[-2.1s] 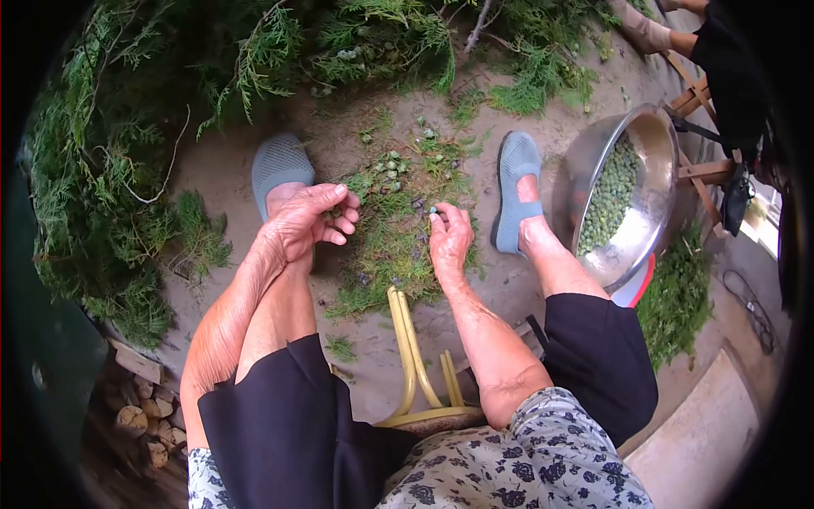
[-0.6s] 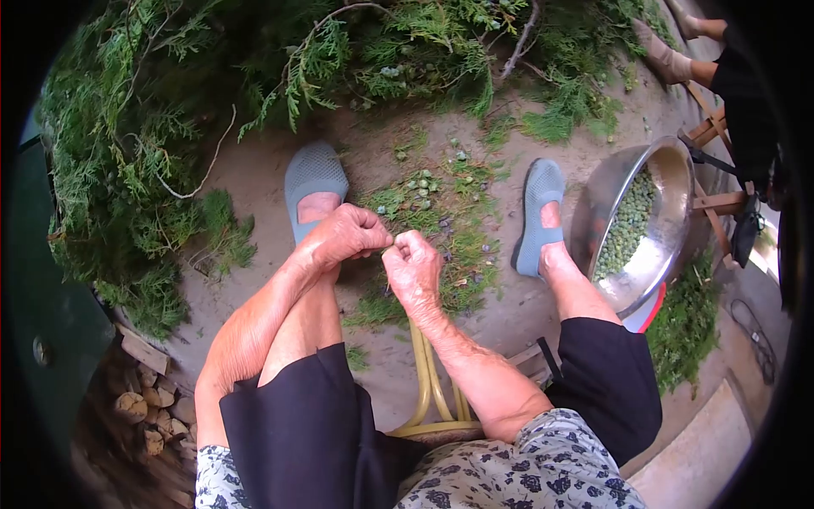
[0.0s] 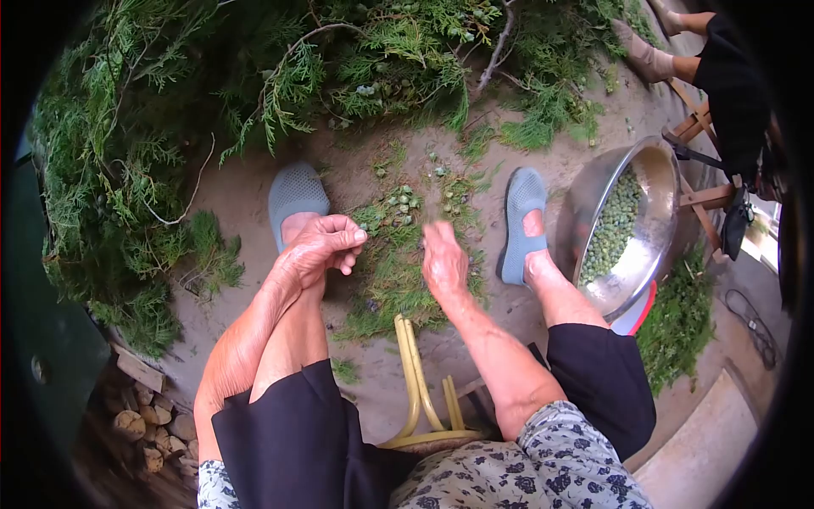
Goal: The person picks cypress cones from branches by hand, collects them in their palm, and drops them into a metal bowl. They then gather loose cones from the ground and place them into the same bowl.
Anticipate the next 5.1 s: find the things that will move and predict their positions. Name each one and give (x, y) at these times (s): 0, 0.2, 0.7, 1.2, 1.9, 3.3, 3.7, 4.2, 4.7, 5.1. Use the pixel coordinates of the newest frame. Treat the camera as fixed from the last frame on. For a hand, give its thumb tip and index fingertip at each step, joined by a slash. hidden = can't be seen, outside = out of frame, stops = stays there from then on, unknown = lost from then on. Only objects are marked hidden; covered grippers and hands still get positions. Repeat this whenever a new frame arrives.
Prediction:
small green cypress cone: (440, 172) (440, 172) (437, 156) hidden hidden hidden hidden hidden hidden hidden
left hand: (358, 233)/(360, 235) (353, 219)/(360, 229) (334, 200)/(353, 212) (333, 202)/(349, 211) (330, 198)/(349, 208) (346, 208)/(360, 220) (348, 212)/(359, 223) stops
right hand: (429, 243)/(427, 228) (437, 222)/(442, 212) (434, 158)/(441, 148) (375, 194)/(382, 183) (377, 180)/(388, 171) (382, 242)/(387, 231) (447, 209)/(452, 198) (442, 227)/(450, 214) (458, 216)/(462, 205) (453, 214)/(460, 205)

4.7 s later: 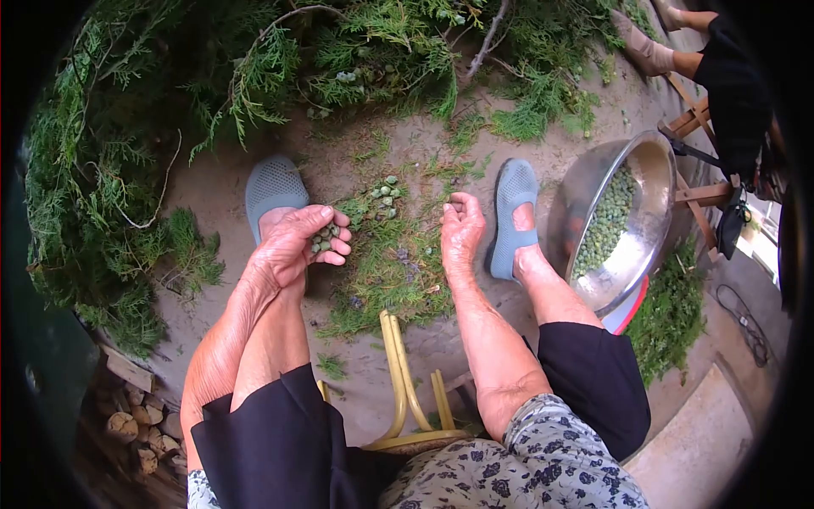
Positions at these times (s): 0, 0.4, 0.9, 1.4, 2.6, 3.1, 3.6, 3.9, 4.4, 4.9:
handful of green cypress cones: (324, 238) (325, 239) (324, 239) (323, 238) (311, 226) (317, 224) (320, 228) (317, 233) (310, 235) (309, 228)
left hand: (328, 208)/(339, 221) (331, 209)/(342, 220) (330, 210)/(343, 222) (327, 208)/(343, 221) (297, 186)/(323, 198) (306, 190)/(329, 200) (314, 199)/(328, 204) (319, 207)/(327, 208) (316, 210)/(326, 209) (304, 199)/(319, 206)
right hand: (445, 208)/(450, 197) (440, 207)/(448, 197) (389, 222)/(398, 206) (389, 208)/(398, 197) (308, 240)/(304, 213) (343, 213)/(341, 198) (336, 218)/(337, 213) (352, 200)/(351, 196) (358, 262)/(359, 250) (398, 181)/(392, 169)

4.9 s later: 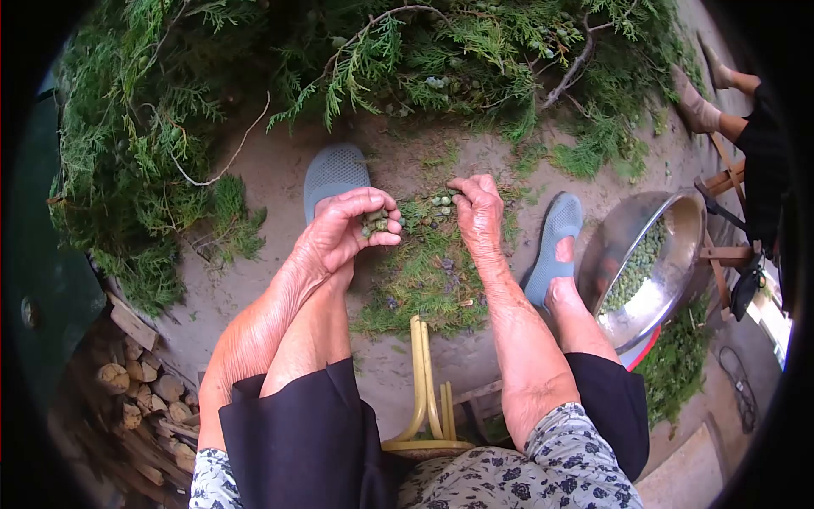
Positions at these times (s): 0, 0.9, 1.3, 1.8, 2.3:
left hand: (376, 193)/(388, 202) (371, 182)/(389, 197) (374, 183)/(391, 196) (366, 181)/(384, 196) (364, 181)/(385, 194)
right hand: (462, 193)/(459, 181) (440, 205)/(440, 193) (424, 216)/(422, 212) (442, 208)/(445, 194) (429, 197)/(428, 183)

